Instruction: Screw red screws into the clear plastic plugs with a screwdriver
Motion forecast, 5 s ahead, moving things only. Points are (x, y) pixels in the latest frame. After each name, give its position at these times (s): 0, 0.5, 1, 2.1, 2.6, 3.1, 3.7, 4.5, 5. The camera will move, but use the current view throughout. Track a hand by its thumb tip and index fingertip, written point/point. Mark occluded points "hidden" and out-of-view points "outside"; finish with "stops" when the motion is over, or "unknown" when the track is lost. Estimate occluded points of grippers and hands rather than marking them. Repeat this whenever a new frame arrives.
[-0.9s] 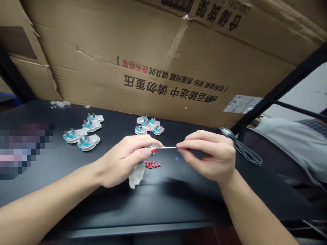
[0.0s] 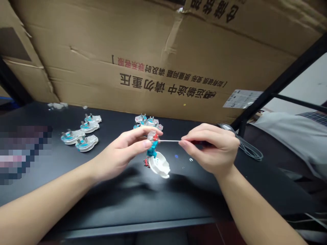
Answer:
red and purple handled screwdriver: (182, 142) (181, 142) (179, 143) (180, 139) (181, 141) (175, 133) (157, 159) (160, 160) (163, 157)
clear, white and teal plug: (156, 155) (157, 157) (158, 159) (155, 154) (151, 156) (144, 137) (130, 133) stops
clear, white and teal plug: (89, 127) (89, 127) (89, 127) (89, 127) (89, 127) (89, 127) (89, 127) (95, 126) (98, 125)
left hand: (154, 141)/(162, 135) (154, 140)/(163, 134) (156, 140)/(163, 137) (153, 138)/(161, 131) (154, 140)/(161, 142) (144, 126)/(149, 129) (130, 134)/(134, 134) (98, 128)/(99, 125) (100, 127)/(103, 121)
right hand: (181, 139)/(184, 146) (181, 139)/(183, 146) (179, 140)/(180, 146) (180, 138)/(182, 144) (187, 137)/(179, 143) (169, 135)/(166, 130) (158, 172)/(158, 166) (160, 164)/(158, 167) (161, 161)/(160, 164)

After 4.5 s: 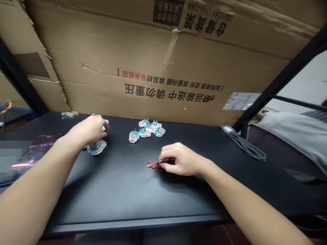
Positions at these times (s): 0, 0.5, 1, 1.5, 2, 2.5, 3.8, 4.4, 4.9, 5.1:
red and purple handled screwdriver: (163, 161) (166, 158) (164, 157) (166, 155) (183, 142) (179, 140) (171, 144) (174, 143) (176, 141) (176, 141)
clear, white and teal plug: (103, 131) (106, 131) (110, 132) (147, 139) (163, 146) (162, 147) (159, 146) stops
left hand: (106, 133)/(107, 130) (108, 132)/(110, 126) (114, 133)/(114, 131) (149, 139)/(152, 133) (164, 156)/(165, 140) (165, 156)/(167, 140) (162, 154)/(165, 140) stops
right hand: (163, 164)/(161, 167) (164, 161)/(163, 165) (163, 158)/(161, 161) (165, 154)/(160, 158) (164, 145)/(164, 148) (164, 142)/(164, 148) (162, 142)/(162, 147) (161, 142)/(160, 148) stops

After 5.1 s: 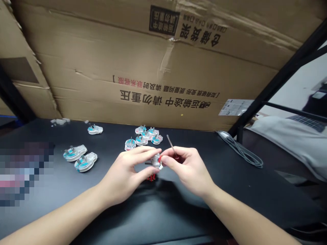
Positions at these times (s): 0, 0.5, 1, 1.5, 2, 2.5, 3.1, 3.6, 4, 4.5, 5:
red and purple handled screwdriver: (175, 153) (172, 145) (172, 148) (173, 148) (174, 154) (176, 151) (178, 152) (176, 153) (173, 153) (173, 156) (182, 150)
clear, white and teal plug: (157, 162) (158, 160) (158, 163) (154, 157) (151, 157) (150, 160) (152, 162) (152, 159) (152, 164) (151, 158) (152, 164)
small red screw piece: (160, 159) (158, 155) (153, 149) (152, 149) (153, 152) (149, 147) (151, 150) (151, 150) (153, 152) (152, 151) (150, 149)
left hand: (159, 168)/(164, 154) (160, 162)/(163, 147) (151, 153)/(158, 144) (155, 155)/(159, 145) (151, 161)/(157, 151) (149, 148)/(157, 140) (152, 155)/(154, 158) (152, 155)/(156, 149) (152, 155)/(157, 156) (152, 159)/(156, 150) (149, 153)/(155, 154)
right hand: (160, 157)/(159, 162) (169, 148)/(160, 154) (170, 148)/(163, 146) (171, 149)/(165, 144) (174, 155)/(171, 159) (176, 152)/(176, 155) (177, 152)/(175, 156) (176, 152)/(173, 155) (179, 155)/(172, 157) (173, 155)/(169, 157) (183, 152)/(181, 152)

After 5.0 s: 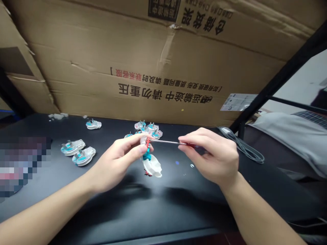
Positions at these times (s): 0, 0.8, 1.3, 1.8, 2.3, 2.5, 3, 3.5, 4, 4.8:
red and purple handled screwdriver: (181, 144) (172, 148) (169, 183) (175, 182) (177, 181) (175, 181) (176, 180) (177, 178) (180, 181) (176, 187)
clear, white and teal plug: (150, 158) (148, 158) (156, 180) (161, 185) (165, 184) (163, 185) (163, 186) stops
small red screw piece: (148, 143) (149, 145) (158, 157) (160, 163) (161, 162) (160, 162) (161, 162) stops
left hand: (147, 146)/(153, 148) (148, 146)/(155, 142) (158, 157)/(168, 157) (162, 166)/(174, 168) (164, 167)/(170, 171) (163, 167)/(167, 175) (162, 168)/(167, 173) (163, 170)/(166, 174) stops
right hand: (183, 146)/(181, 145) (174, 148)/(171, 149) (166, 165)/(157, 164) (166, 166)/(159, 164) (166, 166)/(160, 166) (165, 166)/(159, 166) (165, 165)/(160, 169) (168, 164)/(164, 165) (167, 166)/(163, 169) (167, 169)/(160, 165)

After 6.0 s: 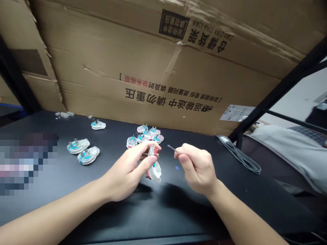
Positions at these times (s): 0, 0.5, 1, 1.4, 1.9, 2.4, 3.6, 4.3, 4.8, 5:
red and purple handled screwdriver: (177, 152) (176, 157) (174, 156) (177, 158) (176, 153) (178, 152) (177, 159) (174, 158) (173, 163) (175, 160)
clear, white and teal plug: (154, 162) (153, 165) (152, 162) (148, 155) (146, 152) (143, 151) (151, 152) (154, 155) stops
small red screw piece: (156, 151) (154, 149) (153, 148) (151, 146) (150, 145) (147, 142) (153, 151) (152, 149) (154, 156) (152, 152)
left hand: (158, 155)/(162, 153) (153, 150)/(160, 150) (152, 149)/(159, 148) (148, 149)/(155, 144) (147, 149)/(153, 141) (145, 145)/(150, 139) (152, 161)/(160, 149) (157, 157)/(158, 149) (153, 162)/(159, 151) (156, 160)/(158, 147)
right hand: (179, 155)/(173, 161) (174, 155)/(173, 163) (173, 155)/(171, 161) (174, 158)/(177, 160) (177, 154)/(175, 154) (177, 156)/(179, 153) (176, 159)/(174, 163) (176, 158)/(171, 157) (169, 166)/(168, 167) (177, 160)/(173, 161)

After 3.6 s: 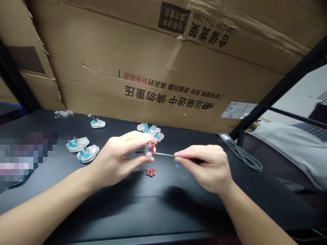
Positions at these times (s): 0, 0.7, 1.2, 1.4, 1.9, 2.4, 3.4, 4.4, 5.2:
red and purple handled screwdriver: (178, 157) (174, 156) (174, 160) (176, 157) (175, 160) (172, 158) (172, 160) (161, 156) (161, 157)
clear, white and teal plug: (150, 148) (154, 152) (154, 153) (155, 151) (155, 154) (156, 152) (148, 156) (135, 128) (135, 128)
clear, white and teal plug: (98, 123) (98, 123) (98, 123) (98, 123) (98, 123) (98, 123) (98, 123) (97, 126) (115, 142)
small red screw piece: (153, 148) (152, 147) (154, 153) (152, 150) (155, 155) (154, 151) hidden hidden hidden
left hand: (152, 159)/(160, 147) (157, 154)/(158, 146) (153, 160)/(159, 149) (156, 158)/(158, 145) (154, 161)/(160, 149) (156, 158)/(159, 145) (153, 157)/(153, 151) (103, 127)/(101, 125) (124, 130)/(128, 125)
right hand: (177, 157)/(175, 160) (176, 155)/(171, 155) (170, 163)/(168, 165) (177, 158)/(174, 158) (170, 161)/(169, 164) (168, 163)/(164, 161) (162, 164)/(159, 155) (161, 158)/(158, 160) (161, 160)/(158, 162)

